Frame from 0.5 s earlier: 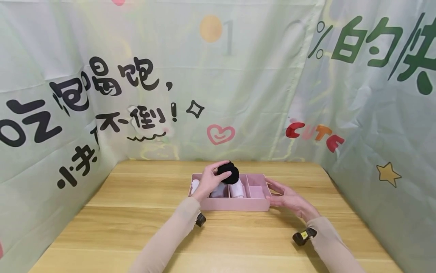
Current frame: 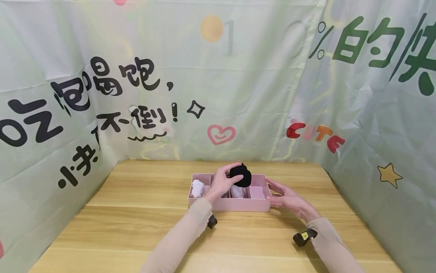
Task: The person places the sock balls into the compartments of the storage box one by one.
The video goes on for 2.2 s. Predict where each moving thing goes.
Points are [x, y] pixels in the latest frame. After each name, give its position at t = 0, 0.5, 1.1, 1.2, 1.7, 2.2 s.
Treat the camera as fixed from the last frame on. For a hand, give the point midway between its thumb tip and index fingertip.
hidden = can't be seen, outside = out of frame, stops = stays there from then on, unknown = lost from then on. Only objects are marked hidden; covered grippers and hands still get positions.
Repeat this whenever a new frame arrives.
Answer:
black sock ball: [241, 176] [247, 178] [253, 181] [254, 181] [257, 182] [259, 188]
left hand: [246, 170] [251, 173] [257, 176] [257, 176] [260, 177] [263, 180]

